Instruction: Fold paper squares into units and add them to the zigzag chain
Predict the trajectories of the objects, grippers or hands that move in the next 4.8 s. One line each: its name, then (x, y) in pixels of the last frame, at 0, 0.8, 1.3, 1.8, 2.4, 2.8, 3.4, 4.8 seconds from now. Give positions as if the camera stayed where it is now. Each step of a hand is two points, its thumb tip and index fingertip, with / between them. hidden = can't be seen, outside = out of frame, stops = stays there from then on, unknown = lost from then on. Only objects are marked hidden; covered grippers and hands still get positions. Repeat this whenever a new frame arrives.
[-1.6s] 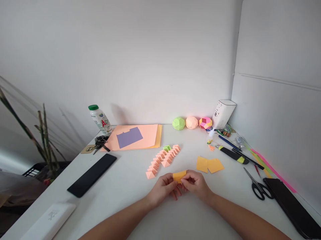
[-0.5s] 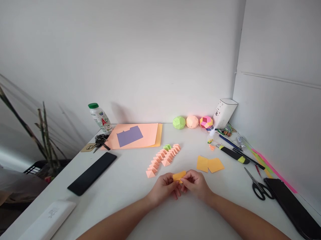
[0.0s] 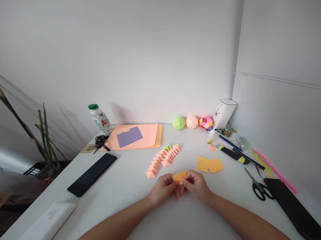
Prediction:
left hand: (182, 180)/(178, 185) (180, 178)/(179, 181) (183, 185)/(177, 187) (180, 183)/(174, 185) (179, 182)/(174, 185) (176, 176)/(172, 180) (176, 175)/(174, 174) (180, 186)/(183, 178)
right hand: (182, 179)/(185, 183) (182, 176)/(182, 185) (181, 184)/(183, 186) (186, 180)/(188, 182) (182, 178)/(185, 184) (183, 177)/(185, 182) (185, 182)/(181, 174) (181, 185)/(185, 187)

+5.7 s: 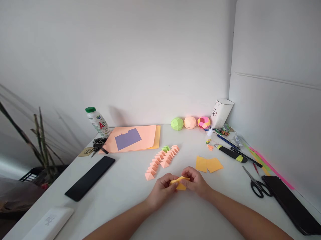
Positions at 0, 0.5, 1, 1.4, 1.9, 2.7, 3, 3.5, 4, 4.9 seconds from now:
orange paper square: (180, 183) (181, 185) (182, 186) (182, 187) (178, 186) (181, 188) (182, 189) stops
left hand: (179, 182)/(180, 182) (180, 182)/(183, 184) (180, 182)/(185, 182) (180, 182)/(184, 186) (182, 183)/(180, 187) (179, 180)/(175, 181) (180, 180)/(176, 182) (179, 179)/(174, 184) (173, 173)/(172, 180) (179, 181)/(174, 185)
right hand: (181, 180)/(183, 178) (181, 179)/(181, 178) (181, 179)/(181, 180) (182, 179)/(182, 182) (181, 181)/(180, 183) (180, 181)/(175, 183) (180, 182)/(177, 186) (180, 181)/(178, 187) (181, 180)/(181, 186) (180, 183)/(182, 188)

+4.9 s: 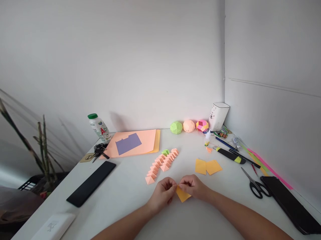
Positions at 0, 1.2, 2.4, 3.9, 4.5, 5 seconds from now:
orange paper square: (183, 193) (178, 186) (176, 189) stops
left hand: (178, 183)/(174, 188) (175, 179)/(172, 179) (175, 183)/(171, 182) (178, 184)/(179, 188) (177, 184)/(177, 190) (177, 185)/(176, 191)
right hand: (180, 186)/(181, 190) (182, 179)/(182, 180) (179, 187)/(182, 187) (180, 182)/(182, 182) stops

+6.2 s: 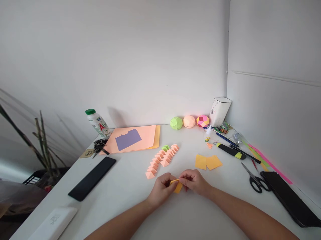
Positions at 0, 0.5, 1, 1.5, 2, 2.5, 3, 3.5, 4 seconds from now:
left hand: (177, 181)/(177, 185) (177, 179)/(176, 186) (175, 175)/(173, 188) (176, 182)/(176, 185) (177, 179)/(175, 181) (174, 176)/(172, 181) (173, 174)/(173, 180) (176, 178)/(174, 176) (178, 182)/(179, 175)
right hand: (180, 179)/(180, 183) (180, 178)/(181, 181) (180, 177)/(182, 181) (179, 181)/(180, 185) (181, 176)/(183, 179) (185, 173)/(188, 175) (180, 177)/(181, 176) (180, 179)/(177, 173) (181, 175)/(184, 182)

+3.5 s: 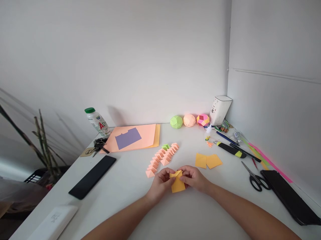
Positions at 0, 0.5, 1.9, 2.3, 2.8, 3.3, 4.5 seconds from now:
orange paper square: (178, 182) (181, 184) (177, 177) (176, 174) stops
left hand: (176, 177)/(174, 175) (178, 181)/(179, 174) (176, 174)/(177, 181) (175, 172)/(177, 181) (177, 176)/(179, 180) (179, 178)/(179, 182) (178, 174)/(178, 179)
right hand: (180, 177)/(177, 172) (181, 174)/(185, 180) (183, 181)/(179, 185) (182, 178)/(179, 180) (179, 178)/(178, 181) (179, 177)/(180, 180) (180, 174)/(181, 169)

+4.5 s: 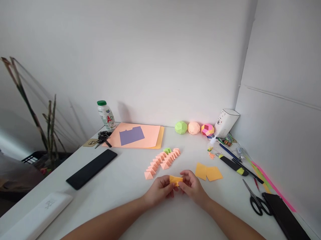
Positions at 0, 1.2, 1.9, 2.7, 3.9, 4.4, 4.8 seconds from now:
right hand: (179, 181)/(180, 176) (179, 181)/(181, 190) (179, 181)/(181, 191) (179, 181)/(182, 192) (179, 188)/(180, 192) (181, 187)/(184, 189) (177, 186)/(179, 188)

